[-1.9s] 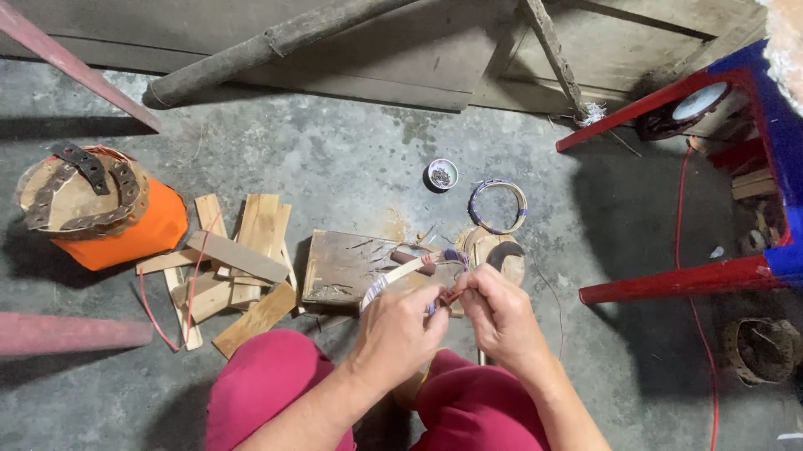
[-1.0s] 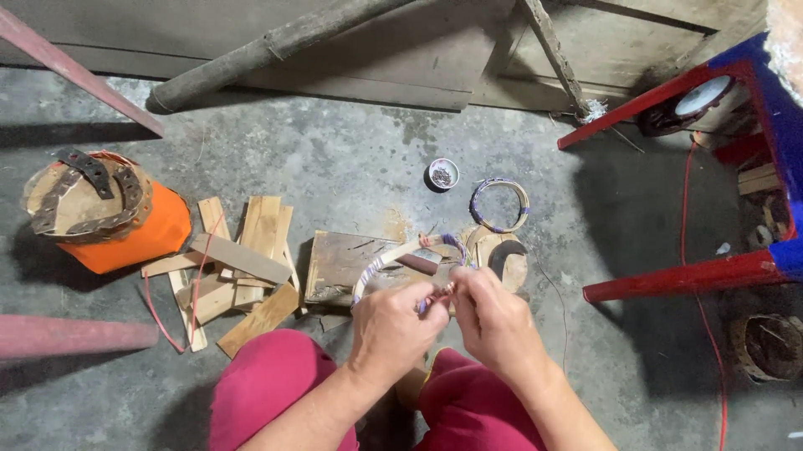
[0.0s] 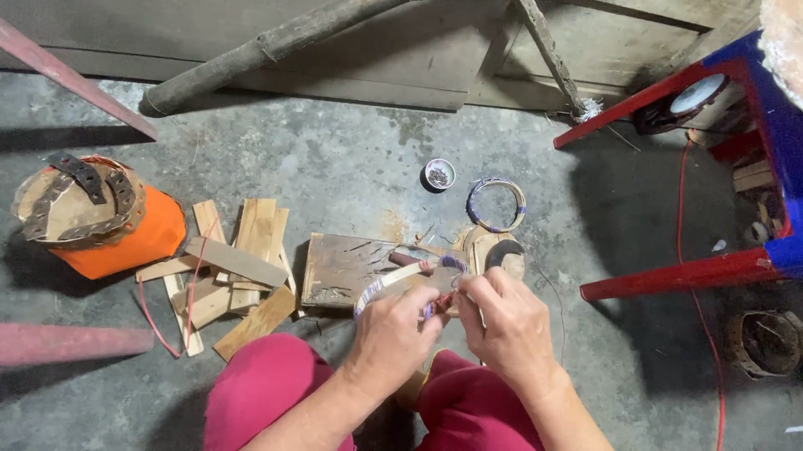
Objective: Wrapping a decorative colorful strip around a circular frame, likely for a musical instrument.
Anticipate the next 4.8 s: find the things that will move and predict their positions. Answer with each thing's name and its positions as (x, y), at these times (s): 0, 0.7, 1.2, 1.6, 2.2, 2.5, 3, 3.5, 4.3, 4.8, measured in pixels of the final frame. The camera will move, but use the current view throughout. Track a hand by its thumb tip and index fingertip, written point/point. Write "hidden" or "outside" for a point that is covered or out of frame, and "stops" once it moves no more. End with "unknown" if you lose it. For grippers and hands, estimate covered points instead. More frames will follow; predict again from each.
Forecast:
bamboo hoop wrapped with purple and pink strips: (410, 288) (421, 294) (449, 291) (444, 280) (450, 291) (454, 287) (438, 267) (446, 310) (424, 286) (402, 275)
left hand: (436, 313)/(436, 295) (438, 318)/(439, 304) (437, 320)/(443, 289) (427, 298)/(428, 254) (441, 316)/(448, 284) (440, 313)/(453, 281) (423, 292)/(420, 246) (403, 281)/(417, 292) (348, 229)/(372, 231) (372, 239)/(393, 228)
right hand: (466, 294)/(464, 288) (460, 302)/(450, 298) (446, 310)/(440, 300) (453, 319)/(450, 316) (453, 311)/(444, 308) (459, 307)/(451, 318) (458, 299)/(449, 305) (513, 285)/(507, 262) (501, 280)/(479, 269) (432, 287)/(409, 285)

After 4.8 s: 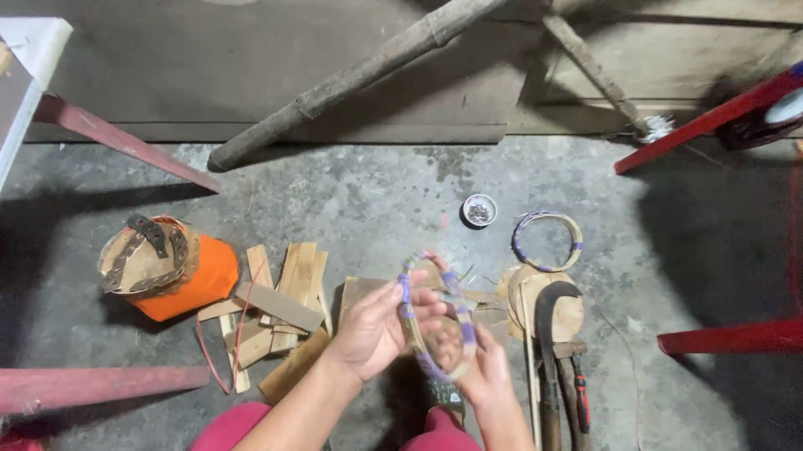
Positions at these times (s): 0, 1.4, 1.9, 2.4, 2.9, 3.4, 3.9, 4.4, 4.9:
bamboo hoop wrapped with purple and pink strips: (437, 318) (269, 308) (285, 315) (300, 323) (352, 352) stops
long thin pink-red plastic strip: (632, 363) (632, 363) (597, 339) (569, 303) (462, 335) (455, 352) (441, 332) (558, 353) (538, 349)
left hand: (399, 287)/(423, 273) (239, 323)/(251, 326) unknown
right hand: (477, 324)/(451, 322) (553, 429)/(550, 416) (610, 387)/(628, 370) (554, 347)/(545, 353) (468, 366)/(461, 375) (488, 367)/(481, 334) (460, 356)/(456, 347) (750, 334)/(751, 334) (728, 397)/(759, 393)

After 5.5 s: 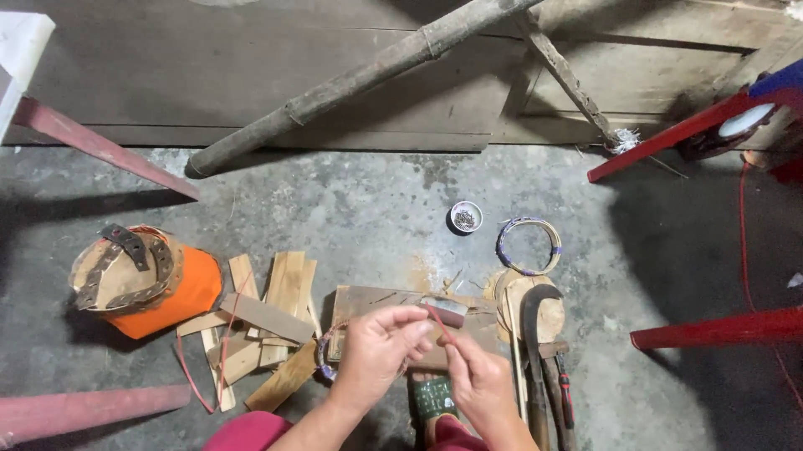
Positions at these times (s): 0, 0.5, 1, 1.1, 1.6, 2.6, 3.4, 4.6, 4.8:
long thin pink-red plastic strip: (439, 324) (431, 334) (435, 347) (437, 349) (441, 355) (442, 358) (445, 366) (461, 359) (464, 357)
left hand: (422, 329)/(428, 316) (413, 328)/(422, 322) (424, 350)/(435, 349) (425, 354)/(437, 352) (428, 365)/(439, 369) (430, 371)/(437, 375) (435, 363)/(442, 363) (458, 360)/(460, 361) (463, 359)/(464, 357)
right hand: (451, 352)/(440, 341) (443, 356)/(431, 349) (449, 356)/(441, 345) (445, 354)/(438, 349) (452, 364)/(444, 361) (453, 369)/(443, 367) (452, 368)/(447, 362) (465, 368)/(459, 354) (468, 362)/(461, 354)

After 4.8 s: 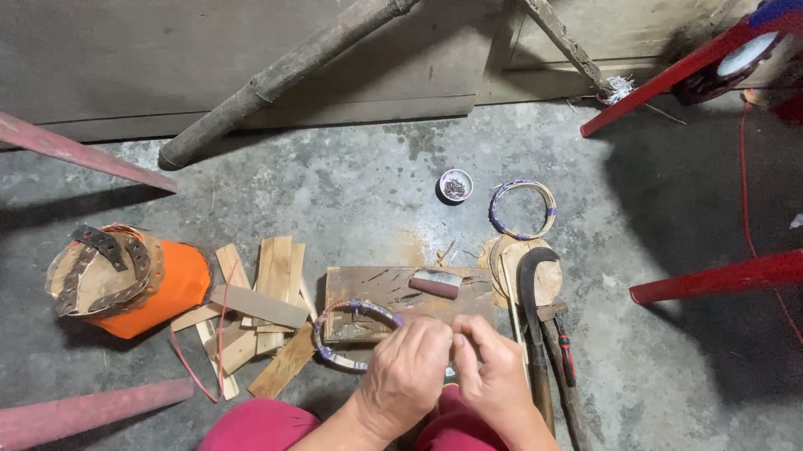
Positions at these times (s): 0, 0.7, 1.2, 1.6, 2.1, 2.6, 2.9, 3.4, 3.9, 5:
long thin pink-red plastic strip: (452, 336) (447, 335) (450, 336) (447, 338) (447, 331) (425, 328) (430, 325) (422, 364) outside (443, 388)
left hand: (449, 340)/(450, 338) (439, 332)/(440, 339) (454, 337)/(451, 337) (431, 332)/(439, 337) (437, 334)/(444, 335) (399, 293)/(407, 300) (411, 301)/(418, 303) (418, 350)/(424, 351) outside (197, 328)/(199, 324)
right hand: (458, 340)/(450, 332) (449, 343)/(448, 339) (453, 346)/(448, 347) (456, 345)/(458, 350) (452, 340)/(456, 345) (452, 348)/(451, 355) (458, 344)/(450, 318) (425, 398)/(414, 380) outside (695, 388)/(708, 401)

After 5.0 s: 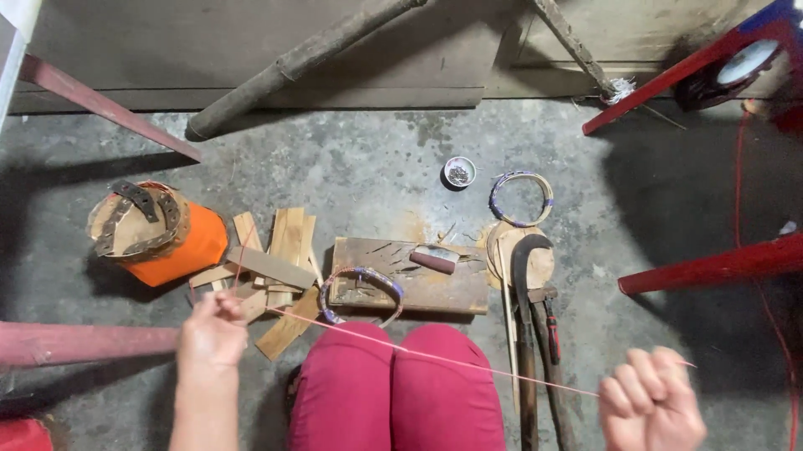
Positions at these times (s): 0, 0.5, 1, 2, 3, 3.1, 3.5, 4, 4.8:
bamboo hoop wrapped with purple and pink strips: (361, 299) (361, 299) (361, 299) (361, 299) (359, 301) (364, 299) (362, 299) (365, 277) (401, 287)
long thin pink-red plastic strip: (433, 357) (446, 369) (465, 313) (521, 158) (472, 244) (466, 242) (467, 236) (449, 227) (427, 229)
left hand: (210, 294)/(212, 291) (109, 312)/(109, 307) (73, 293)/(82, 290) (419, 289)/(428, 258) (328, 303)/(319, 297) (335, 294)/(313, 274) (349, 271)/(351, 273) (356, 313)/(358, 318) (381, 303)/(385, 309)
right hand: (663, 366)/(674, 377) outside unknown

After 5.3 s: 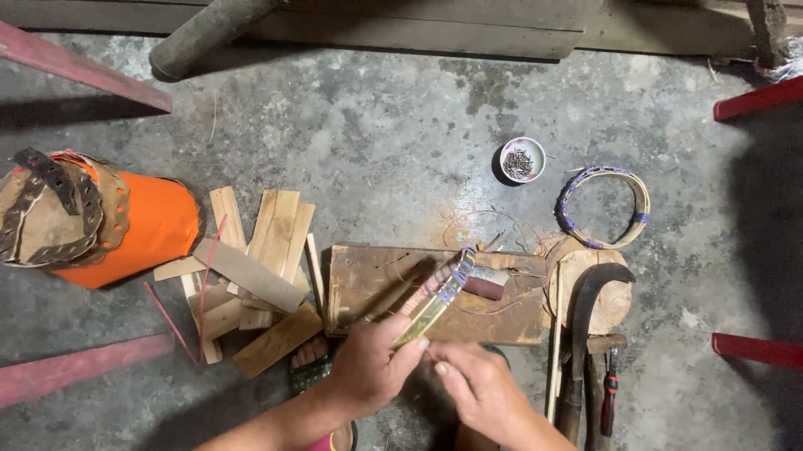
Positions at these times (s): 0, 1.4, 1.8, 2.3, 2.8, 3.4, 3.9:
bamboo hoop wrapped with purple and pink strips: (429, 303) (428, 311) (428, 312) (434, 316) (435, 319) (429, 314) (434, 319)
long thin pink-red plastic strip: (458, 328) (457, 347) (459, 341) (453, 339) (452, 358) (467, 343) (464, 347)
left hand: (419, 342)/(415, 354) (423, 359)/(436, 324) (424, 363)/(434, 327) (427, 365)/(443, 342) (423, 373)/(447, 353) (430, 371)/(448, 354) (430, 378)/(450, 363)
right hand: (443, 360)/(430, 359) (487, 370)/(489, 383) (484, 354)/(476, 350) (476, 345)/(461, 339) (462, 372)/(453, 380) (482, 344)/(475, 347) (474, 352)/(471, 351)

